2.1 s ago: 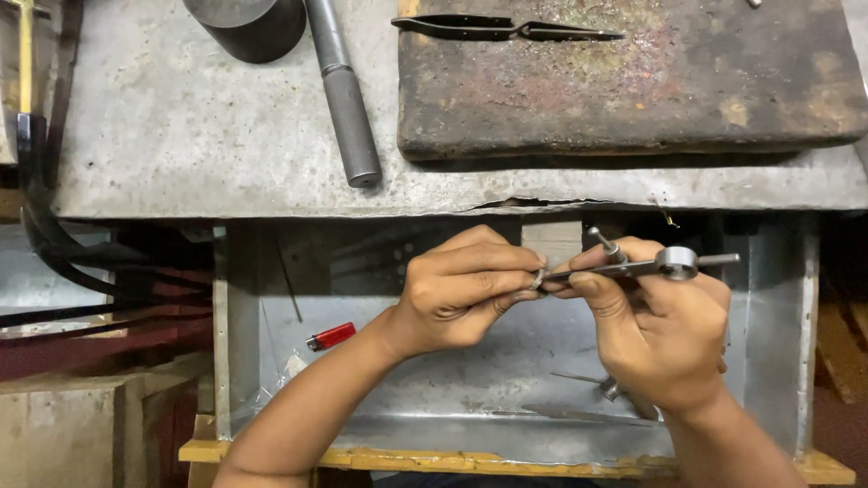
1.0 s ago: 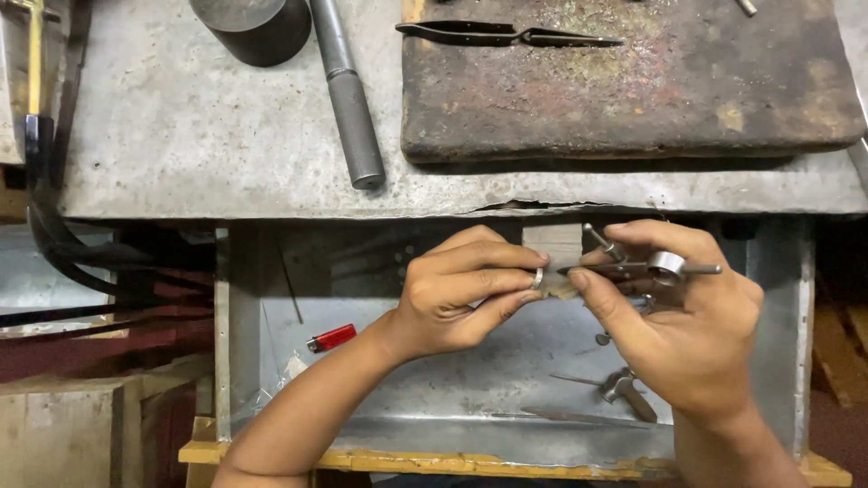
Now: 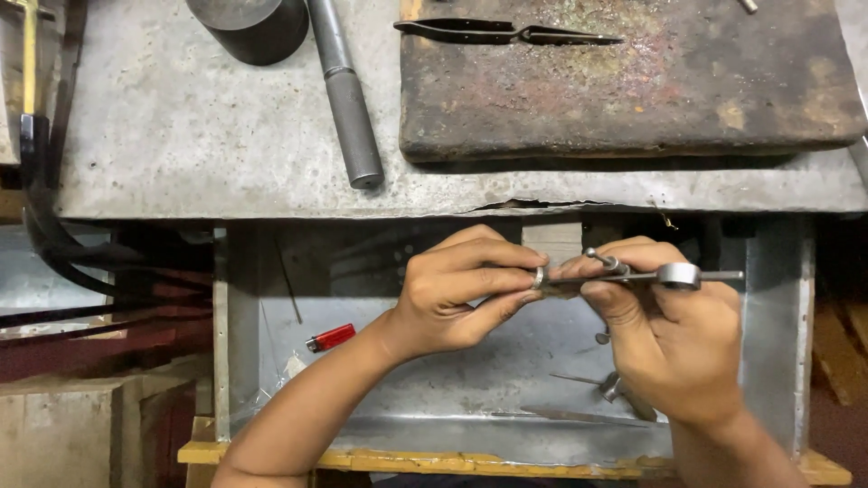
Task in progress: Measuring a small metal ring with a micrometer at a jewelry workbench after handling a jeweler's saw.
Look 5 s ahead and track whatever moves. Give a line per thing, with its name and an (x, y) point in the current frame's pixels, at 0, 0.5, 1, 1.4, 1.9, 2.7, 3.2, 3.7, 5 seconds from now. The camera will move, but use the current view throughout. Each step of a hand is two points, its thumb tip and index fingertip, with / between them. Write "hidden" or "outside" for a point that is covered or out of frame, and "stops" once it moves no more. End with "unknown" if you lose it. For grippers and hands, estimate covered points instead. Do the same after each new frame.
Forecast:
steel spring divider caliper: (642, 277) (635, 276) (640, 261) (637, 272) (660, 263) (644, 276) (649, 295) (638, 299) (619, 326)
right hand: (590, 282)/(588, 267) (585, 276)/(588, 266) (589, 260)/(583, 260) (589, 270)/(584, 266) (614, 264)/(614, 258) (594, 277)/(588, 267) (583, 283)/(594, 277) (581, 277)/(588, 280) (588, 286)/(575, 297)

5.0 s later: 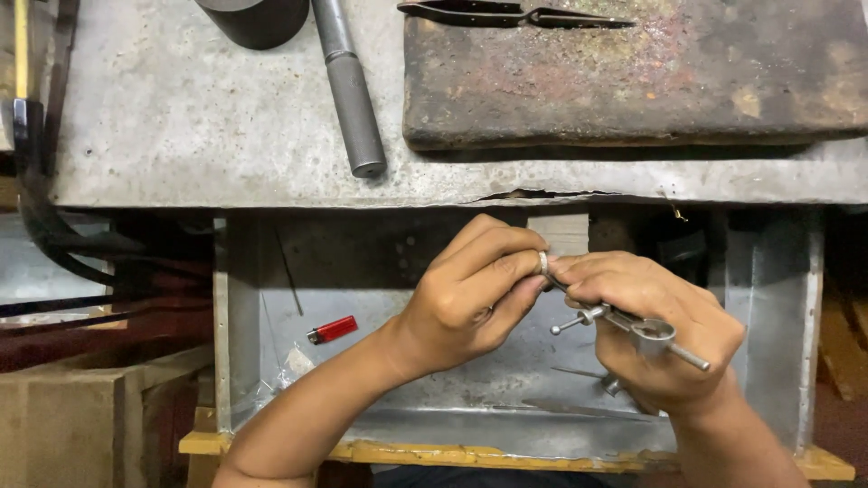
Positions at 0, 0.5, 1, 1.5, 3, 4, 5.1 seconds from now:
steel spring divider caliper: (624, 320) (628, 310) (648, 290) (662, 262) (644, 282) (636, 280) (659, 286)
left hand: (546, 275)/(542, 265) (547, 274)/(544, 262) (545, 277)/(546, 271) (552, 288)/(546, 273) (553, 284)/(548, 278) (551, 282)/(548, 279) (551, 292)/(543, 279)
right hand: (593, 279)/(579, 290) (607, 271)/(582, 283) (596, 271)/(605, 272) (602, 261)/(618, 248) (579, 271)/(606, 257) (583, 263)/(596, 260) (596, 279)/(607, 274)

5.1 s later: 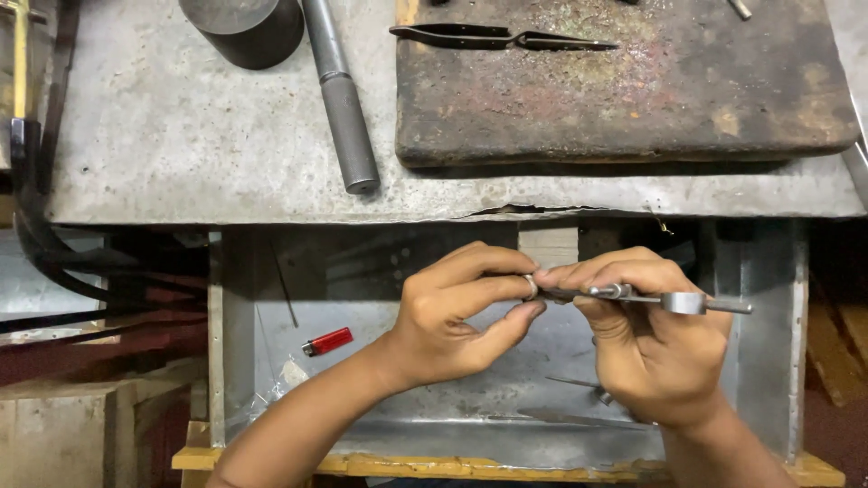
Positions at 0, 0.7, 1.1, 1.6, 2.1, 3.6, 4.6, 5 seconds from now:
small silver ring: (532, 286) (533, 284) (533, 284) (531, 284) (532, 284) (523, 283) (516, 276) (517, 277)
steel spring divider caliper: (646, 300) (628, 313) (621, 327) (616, 330) (615, 327) (632, 296) (629, 306) (629, 305)
left hand: (542, 305)/(534, 292) (538, 301)/(535, 293) (538, 300)/(535, 292) (538, 298)/(536, 293) (536, 297)/(536, 292) (528, 307)/(517, 287) (513, 283)/(509, 270) (515, 281)/(511, 271)
right hand: (585, 293)/(596, 288) (565, 293)/(579, 292) (583, 291)/(572, 299) (585, 292)/(568, 307) (585, 293)/(571, 305) (576, 288)/(613, 265) (573, 294)/(595, 273) (574, 297)/(596, 272)

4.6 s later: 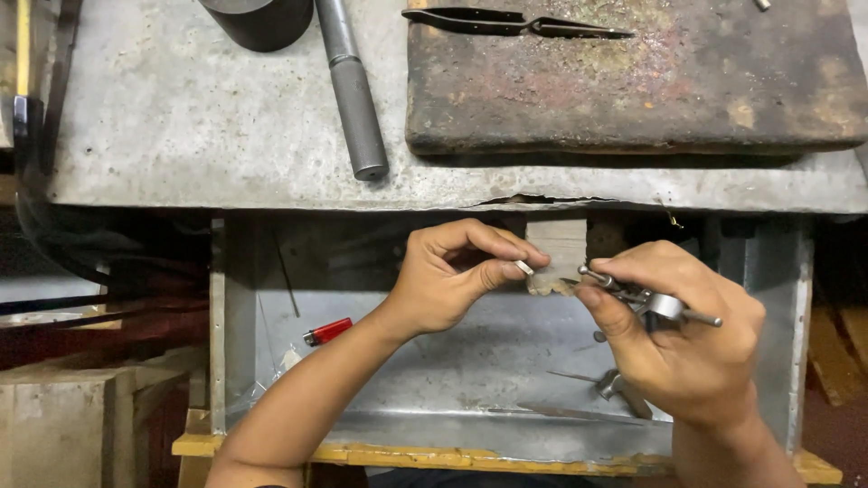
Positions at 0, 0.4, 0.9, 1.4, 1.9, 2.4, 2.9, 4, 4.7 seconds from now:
small silver ring: (525, 267) (526, 267) (530, 273) (530, 273) (534, 275) (535, 276) (535, 275) (542, 277) (543, 279)
left hand: (522, 274)/(518, 261) (523, 272)/(519, 261) (528, 273)/(529, 267) (527, 274)/(528, 268) (531, 274)/(531, 270) (531, 276)/(534, 270) (530, 276)/(511, 232) (537, 286)/(513, 257) (538, 286)/(512, 261)
right hand: (583, 285)/(605, 264) (583, 289)/(607, 264) (583, 290)/(625, 258) (578, 288)/(605, 246) (586, 286)/(625, 272) (588, 281)/(627, 269) (580, 290)/(635, 266) (580, 290)/(617, 262) (575, 293)/(611, 269)

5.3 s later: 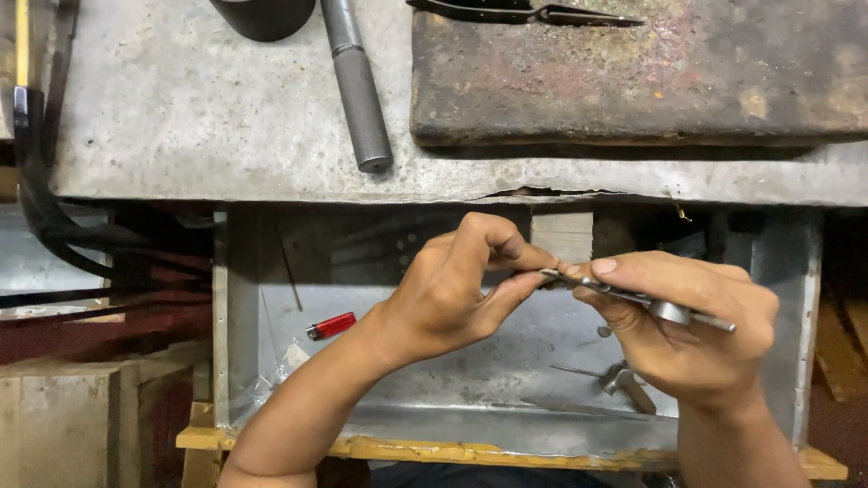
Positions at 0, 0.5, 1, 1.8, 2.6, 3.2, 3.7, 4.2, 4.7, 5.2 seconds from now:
steel spring divider caliper: (640, 300) (638, 299) (655, 274) (660, 273) (663, 279) (656, 277) (655, 282) (654, 300) (651, 302) (644, 308)
left hand: (542, 280)/(516, 254) (545, 278)/(519, 252) (538, 269)/(527, 227) (536, 274)/(530, 260) (550, 287)/(550, 273) (551, 277)/(548, 272) (553, 278)/(552, 272) (546, 285)/(549, 279) (550, 287)/(545, 286) (551, 290)/(549, 287)
right hand: (577, 290)/(606, 267) (576, 288)/(608, 265) (595, 280)/(631, 242) (601, 270)/(647, 234) (604, 271)/(654, 244) (593, 270)/(641, 239) (595, 271)/(639, 244) (593, 285)/(638, 258) (591, 288)/(633, 258) (576, 295)/(616, 265)

